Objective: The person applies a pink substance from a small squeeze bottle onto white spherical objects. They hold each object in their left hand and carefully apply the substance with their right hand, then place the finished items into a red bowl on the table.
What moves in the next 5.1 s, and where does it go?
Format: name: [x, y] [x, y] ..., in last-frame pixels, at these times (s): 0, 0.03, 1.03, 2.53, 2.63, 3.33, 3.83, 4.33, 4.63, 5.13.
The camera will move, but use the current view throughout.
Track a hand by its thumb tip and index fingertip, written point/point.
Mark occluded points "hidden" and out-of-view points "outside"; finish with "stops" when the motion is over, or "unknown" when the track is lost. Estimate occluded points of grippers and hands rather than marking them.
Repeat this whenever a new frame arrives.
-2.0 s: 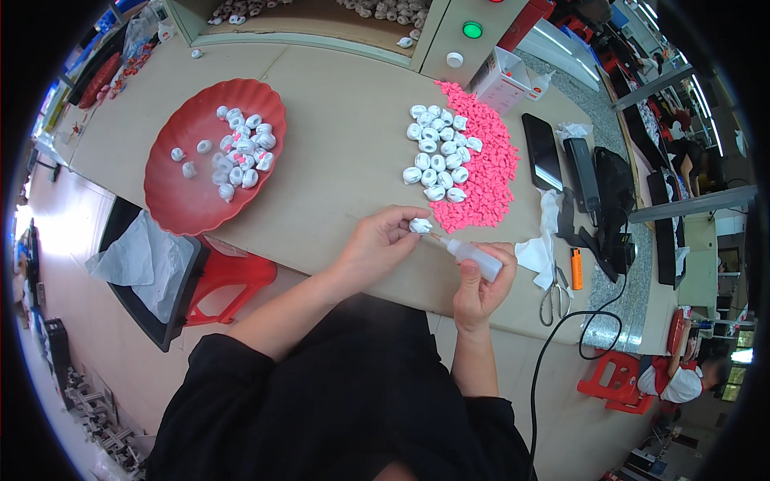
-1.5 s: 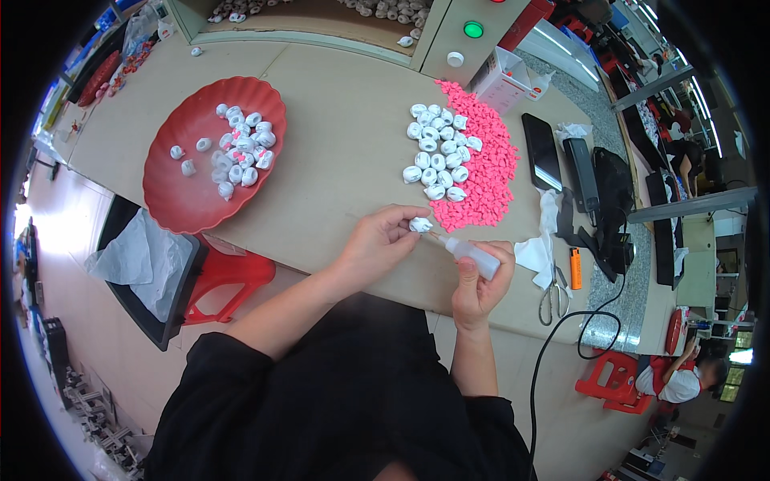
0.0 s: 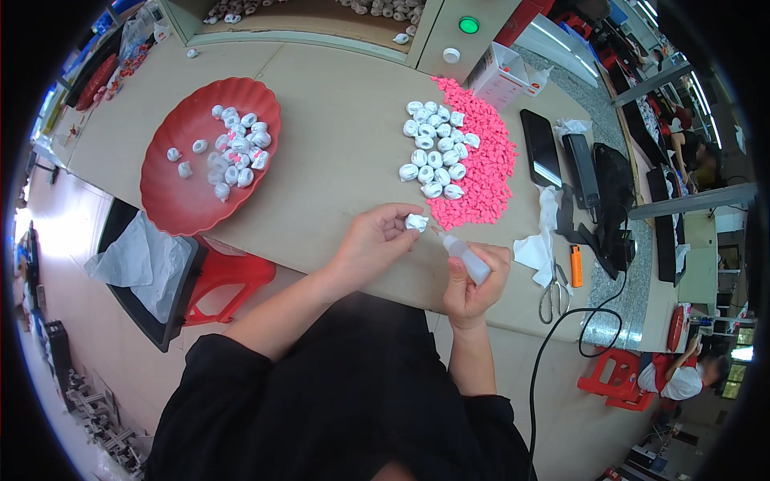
small translucent squeeze bottle: [468, 259] [468, 259] [470, 257] [479, 241] [486, 247] [465, 247] [461, 248] [448, 258] [438, 263] [467, 242]
left hand: [416, 233]/[421, 212] [416, 233]/[421, 212] [413, 235]/[423, 214] [412, 230]/[420, 209] [416, 231]/[423, 210] [420, 240]/[433, 225] [419, 234]/[430, 219] stops
right hand: [448, 256]/[474, 248] [448, 256]/[473, 248] [452, 256]/[476, 246] [456, 231]/[462, 228] [452, 236]/[455, 233] [432, 234]/[440, 228] [428, 231]/[432, 226] [425, 240]/[431, 232] [422, 243]/[429, 236] [434, 229]/[433, 225]

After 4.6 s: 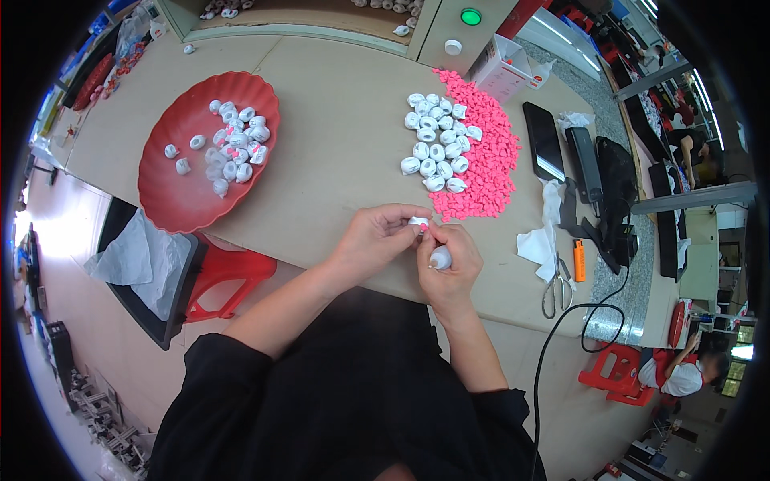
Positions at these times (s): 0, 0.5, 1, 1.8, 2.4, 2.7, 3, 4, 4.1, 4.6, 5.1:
small translucent squeeze bottle: [440, 257] [470, 236] [462, 239] [462, 240] [477, 234] [477, 238] [476, 237] [467, 247] [466, 248] [473, 245] [466, 248]
right hand: [425, 236]/[432, 230] [437, 222]/[436, 219] [432, 224]/[432, 218] [431, 222]/[432, 218] [442, 229]/[441, 228] [441, 231]/[439, 233] [440, 230]/[440, 231] stops

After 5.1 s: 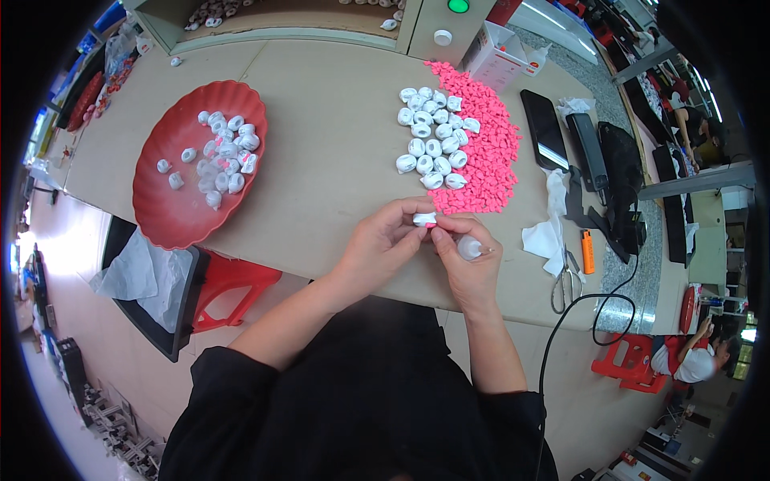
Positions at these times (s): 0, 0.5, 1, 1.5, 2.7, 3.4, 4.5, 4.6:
small translucent squeeze bottle: [469, 247] [468, 244] [454, 254] [453, 254] [449, 256] [468, 242] [477, 238] [477, 237]

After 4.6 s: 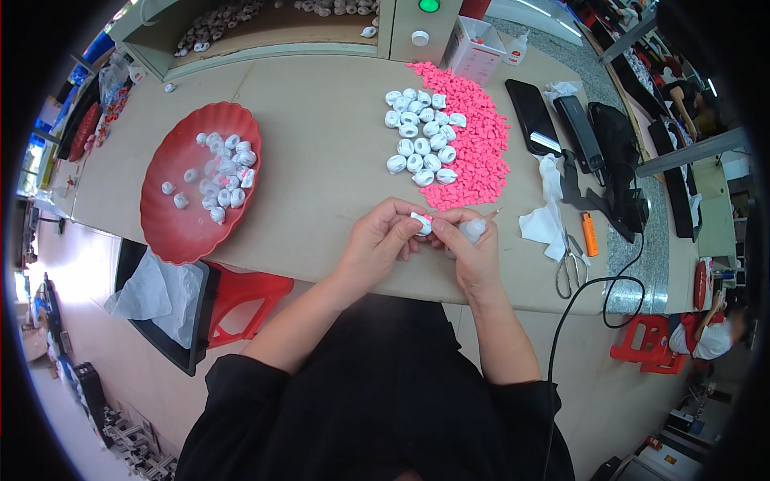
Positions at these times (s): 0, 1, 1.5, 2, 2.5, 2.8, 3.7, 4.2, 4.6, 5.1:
small translucent squeeze bottle: [472, 228] [468, 235] [460, 238] [458, 214] [503, 205] [478, 225] [459, 241] stops
white round plastic piece: [396, 164] [396, 164] [396, 164] [398, 164] [405, 204] stops
left hand: [415, 217]/[424, 216] [420, 225]/[429, 208] [405, 220]/[412, 204] [391, 173]/[393, 149] [407, 211]/[416, 194] [406, 220]/[412, 198] [406, 220]/[407, 201] stops
right hand: [438, 221]/[430, 221] [431, 228]/[430, 214] [431, 227]/[435, 215] [452, 213]/[456, 199] [494, 208]/[505, 193] [464, 226]/[480, 209] [442, 245]/[462, 227] stops

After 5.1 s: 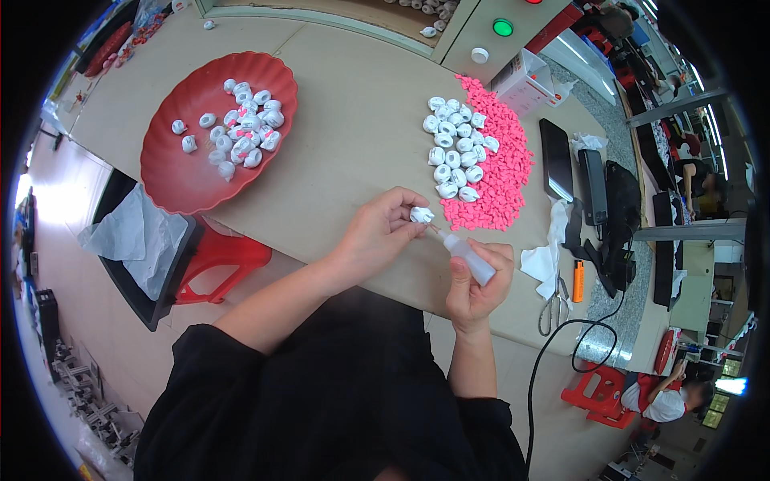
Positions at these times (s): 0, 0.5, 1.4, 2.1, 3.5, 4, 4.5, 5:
small translucent squeeze bottle: [470, 259] [474, 251] hidden [479, 251] [485, 250] [486, 250] [506, 240] [489, 246]

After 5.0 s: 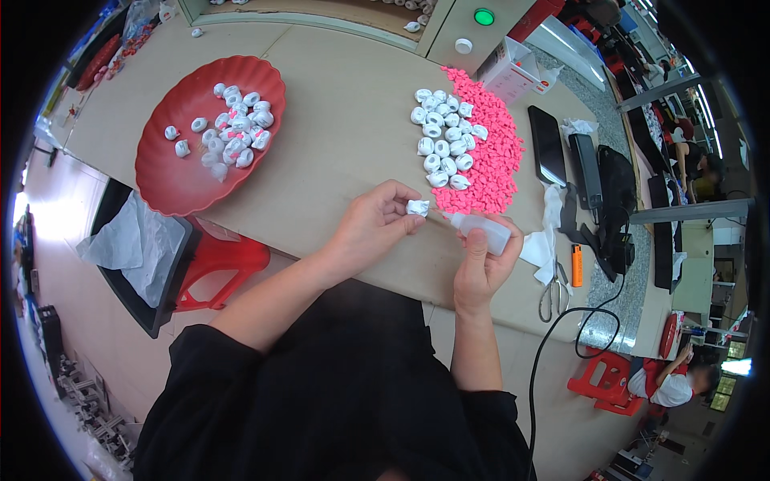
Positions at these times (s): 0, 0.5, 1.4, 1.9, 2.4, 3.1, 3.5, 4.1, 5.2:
small translucent squeeze bottle: [482, 232] [480, 232] [482, 233] [478, 235] [480, 234] [518, 234] [516, 231] [497, 227] [474, 230]
right hand: [477, 231]/[493, 216] [472, 233]/[489, 220] [476, 231]/[491, 221] [472, 235]/[489, 221] [472, 231]/[487, 221] [502, 234]/[523, 220] [503, 230]/[517, 217] [480, 219]/[485, 212] [443, 220]/[443, 215]

